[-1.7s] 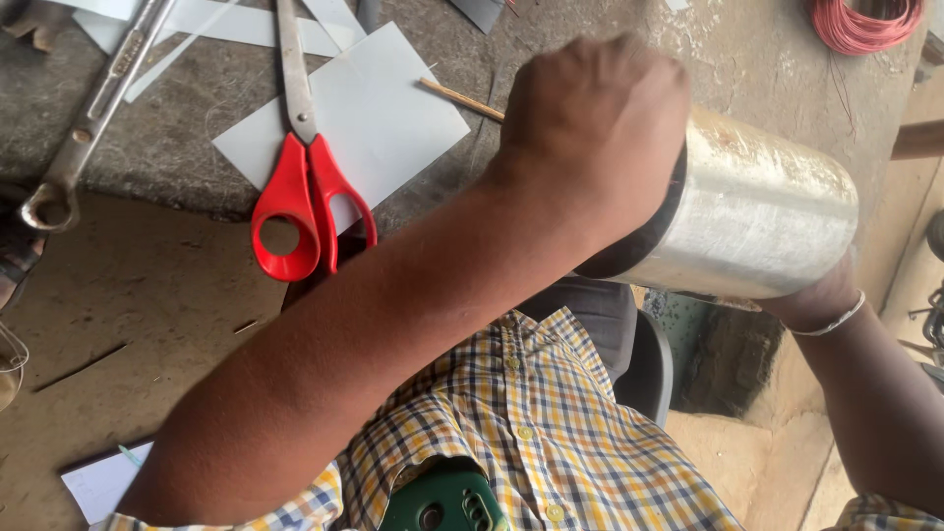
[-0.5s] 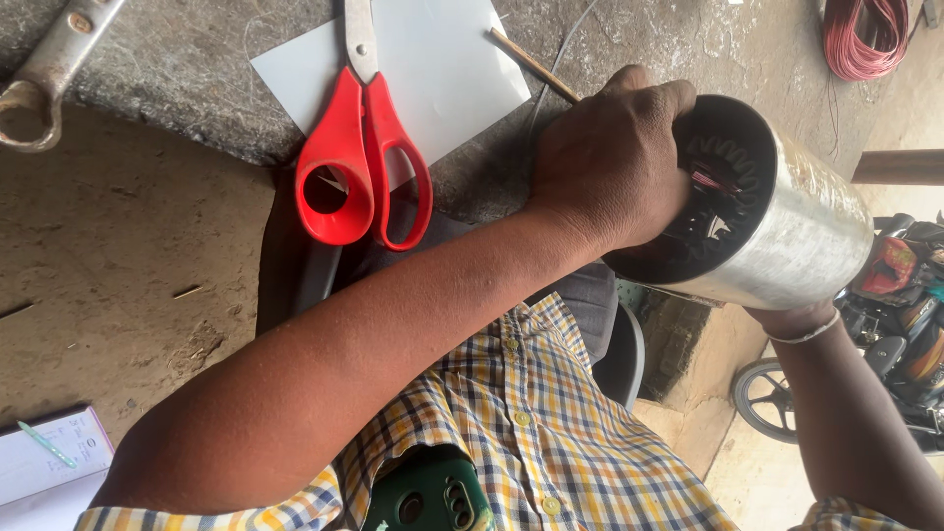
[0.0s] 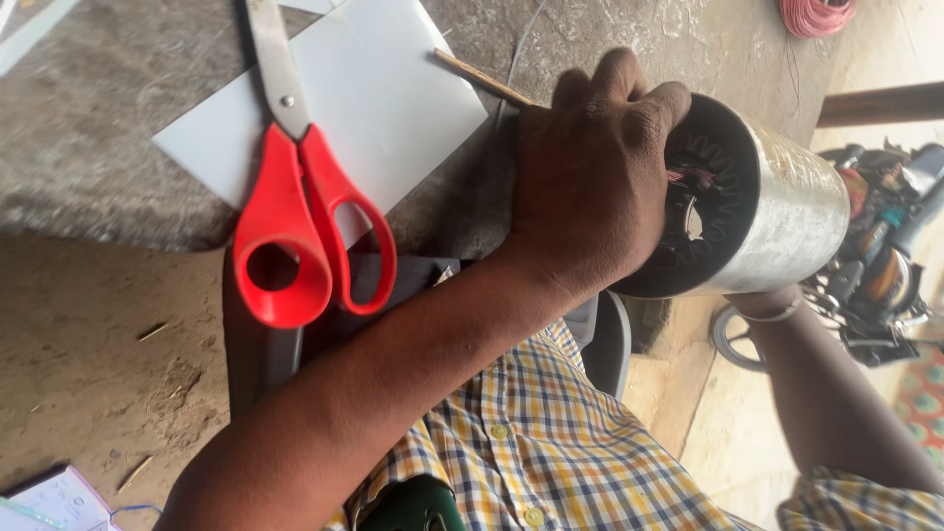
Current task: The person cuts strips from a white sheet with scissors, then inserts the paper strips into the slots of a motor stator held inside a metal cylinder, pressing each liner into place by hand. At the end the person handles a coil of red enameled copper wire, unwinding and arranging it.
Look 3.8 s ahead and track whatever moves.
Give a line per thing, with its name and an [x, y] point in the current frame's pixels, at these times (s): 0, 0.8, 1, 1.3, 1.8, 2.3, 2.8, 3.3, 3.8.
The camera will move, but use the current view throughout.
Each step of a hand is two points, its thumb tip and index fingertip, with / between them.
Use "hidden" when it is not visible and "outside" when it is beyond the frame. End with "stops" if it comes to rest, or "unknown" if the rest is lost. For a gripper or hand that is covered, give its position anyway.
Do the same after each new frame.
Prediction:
metal cylinder with motor stator: [730, 199] [722, 207] [722, 210] [733, 227] [749, 241] [745, 226] [743, 230] [745, 235] [744, 225]
left hand: [659, 162]/[680, 104] [621, 168]/[644, 116] [627, 153]/[644, 113] [662, 168]/[663, 111] [673, 174]/[657, 146] [667, 168]/[659, 158] [665, 177]/[659, 148] [669, 181]/[653, 143] [675, 165]/[655, 127]
right hand: [737, 200]/[709, 147] [703, 216]/[720, 156] [687, 214]/[706, 156] [678, 217]/[702, 158] [702, 250]/[724, 195] [688, 240]/[700, 156] [675, 237]/[695, 154] [833, 185]/[737, 157] [772, 193]/[732, 154]

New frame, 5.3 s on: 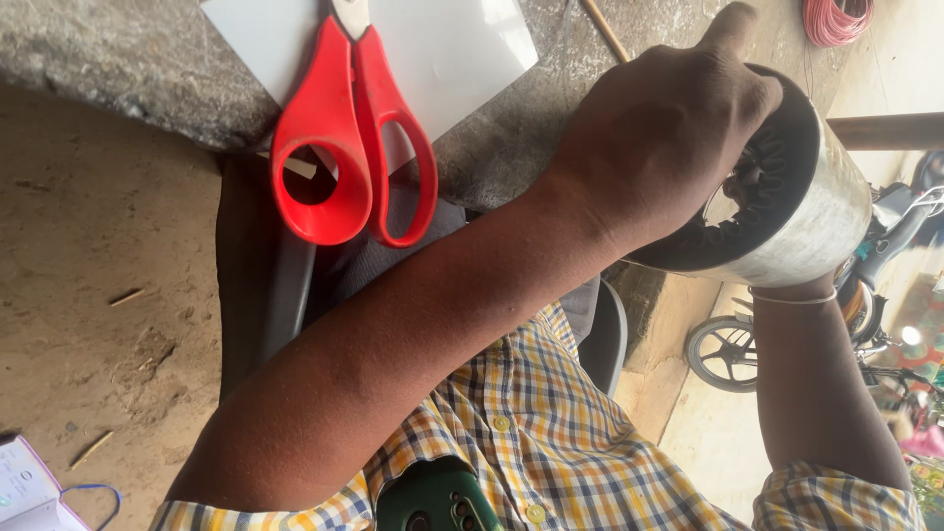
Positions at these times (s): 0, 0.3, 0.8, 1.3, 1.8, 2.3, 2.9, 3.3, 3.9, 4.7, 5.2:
metal cylinder with motor stator: [767, 180] [768, 179] [773, 184] [794, 191] [776, 191] [746, 185] [752, 193] [761, 218] [770, 230] [741, 232] [741, 171]
left hand: [731, 121]/[722, 111] [727, 114]/[725, 107] [739, 157]/[716, 128] [752, 132]/[737, 117] [724, 120]/[723, 103] [667, 128]/[695, 65] [674, 119]/[734, 4] [698, 140]/[753, 52] [708, 147]/[766, 44] [681, 128]/[721, 35] [617, 72]/outside
right hand: [696, 169]/[734, 97] [706, 152]/[731, 90] [710, 147]/[740, 85] [728, 155]/[759, 93] [734, 158]/[755, 93] [700, 200]/[710, 111] [746, 214]/[724, 130] [784, 203]/[777, 131] [788, 176]/[785, 129] [763, 187]/[747, 172] [731, 211]/[732, 192]

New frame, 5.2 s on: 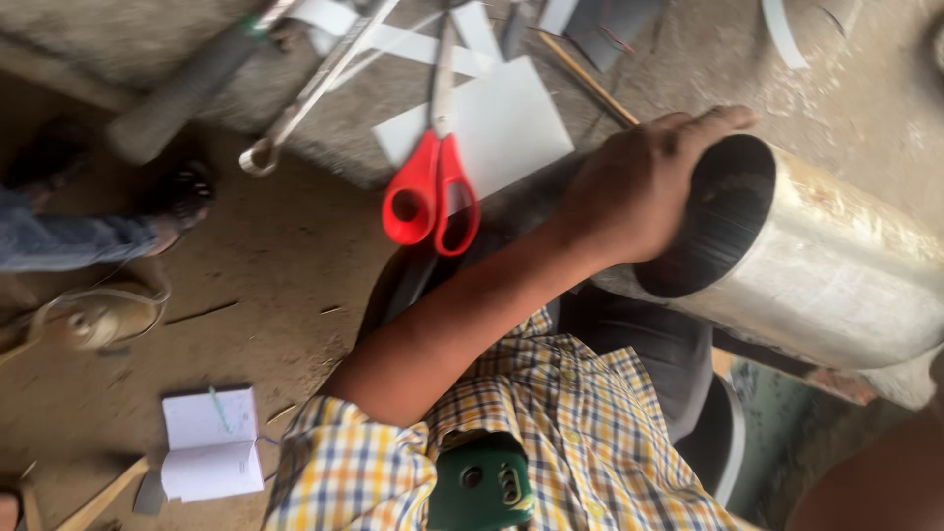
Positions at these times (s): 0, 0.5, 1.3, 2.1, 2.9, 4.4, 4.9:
metal cylinder with motor stator: [797, 251] [837, 264] stops
red-handled scissors: [440, 136] [440, 136] [440, 136] [502, 165] [531, 296] [524, 255] [518, 216]
white insulation sheet: [475, 133] [475, 133] [475, 133] [475, 133] [495, 134] [526, 137] [536, 124]
left hand: [673, 164]/[745, 97] [635, 128]/[659, 58] [383, 173]/[376, 153] [471, 263]/[452, 250] [448, 199]/[429, 146] [473, 182]/[437, 112] [478, 171]/[437, 93]
right hand: [865, 311]/[874, 292] [643, 368]/[650, 364] [596, 347]/[597, 341] [525, 258]/[539, 192] [576, 358]/[532, 336] [560, 313]/[528, 304] [547, 278]/[522, 273]

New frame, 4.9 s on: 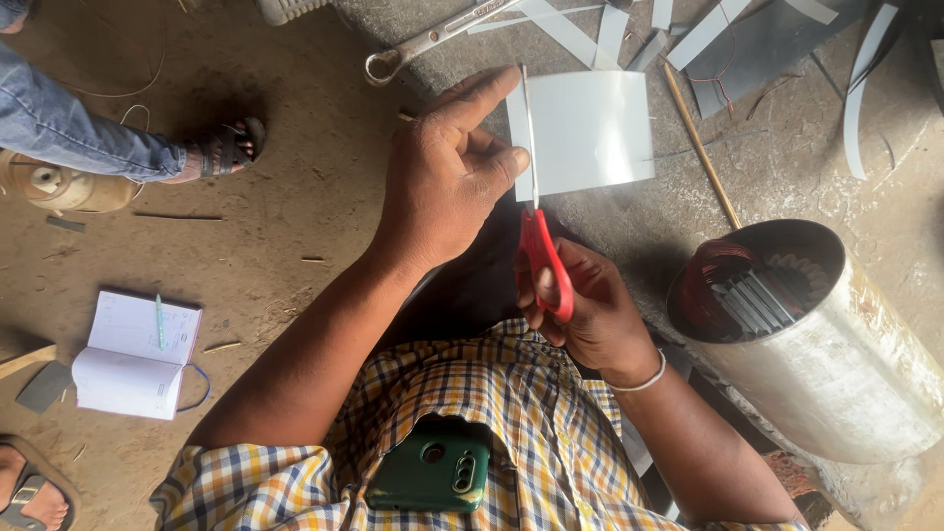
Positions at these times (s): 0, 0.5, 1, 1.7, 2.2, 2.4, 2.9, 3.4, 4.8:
metal cylinder with motor stator: [808, 336] [808, 336] [808, 336] [808, 336] [808, 336] [808, 336] [808, 336] hidden [679, 266]
red-handled scissors: [534, 209] [571, 149] [554, 132] stops
narrow white paper strip: hidden [486, 155] [580, 292] [757, 479] [835, 480] [810, 477] [812, 442] [742, 504] hidden
left hand: [516, 157]/[507, 76] [496, 145]/[491, 72] [548, 289]/[553, 260] [736, 491]/[768, 469] [809, 514]/[813, 500] [821, 521]/[828, 507] [795, 458]/[812, 440] [743, 510]/[754, 513] [651, 168]/[648, 144]
right hand: [541, 271]/[517, 263] [580, 194]/[591, 199] [620, 305]/[635, 293] [753, 508]/[781, 465] [809, 483]/[813, 466] [778, 450]/[790, 440] [755, 414]/[770, 404] [734, 499]/[746, 486] [717, 336]/[724, 328]

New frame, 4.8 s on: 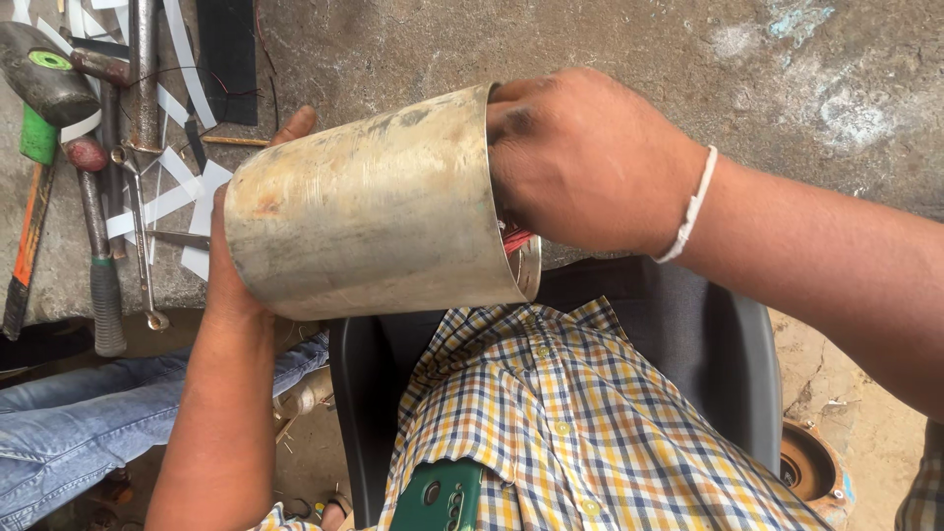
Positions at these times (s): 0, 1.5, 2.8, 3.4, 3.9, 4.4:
metal cylinder with motor stator: [376, 204] [483, 168] [469, 189] [481, 183] [482, 167] [491, 170]
left hand: [286, 163]/[303, 124] [380, 151]/[348, 137] [372, 165]/[378, 154] [368, 166]/[378, 139] [408, 137]/[402, 137] [427, 143]/[419, 126]
right hand: [511, 195]/[515, 175] [588, 153]/[580, 96] [541, 160]/[522, 67] [545, 145]/[535, 74] [633, 109]/[622, 42] [626, 108]/[613, 31]

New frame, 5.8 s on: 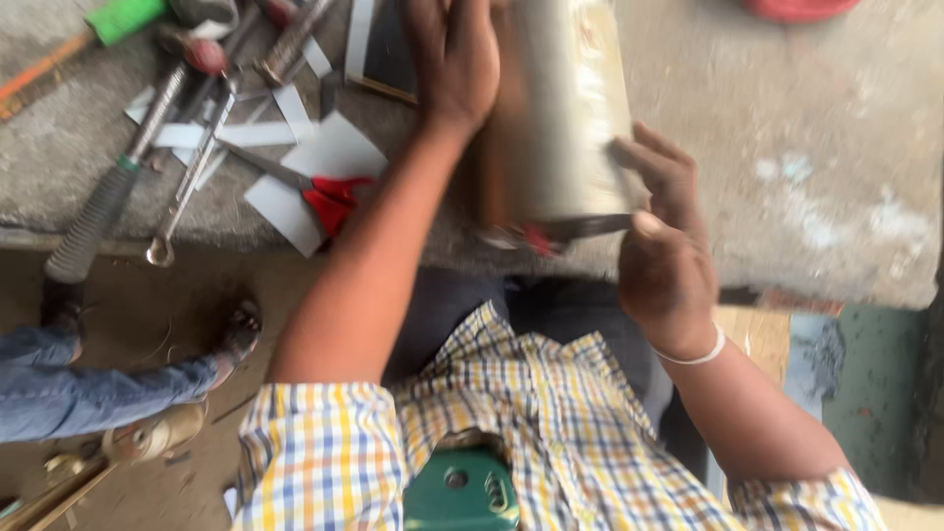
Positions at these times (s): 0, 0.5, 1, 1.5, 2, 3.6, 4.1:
metal cylinder with motor stator: [558, 111] [513, 138] [521, 138] [530, 137] [522, 146] [528, 152] [475, 164]
right hand: [636, 225]/[625, 152] [614, 204]/[592, 145] [642, 179]/[646, 173] [552, 267]/[543, 238] [541, 264]/[521, 208] [521, 253]/[607, 151] [548, 228]/[559, 181]

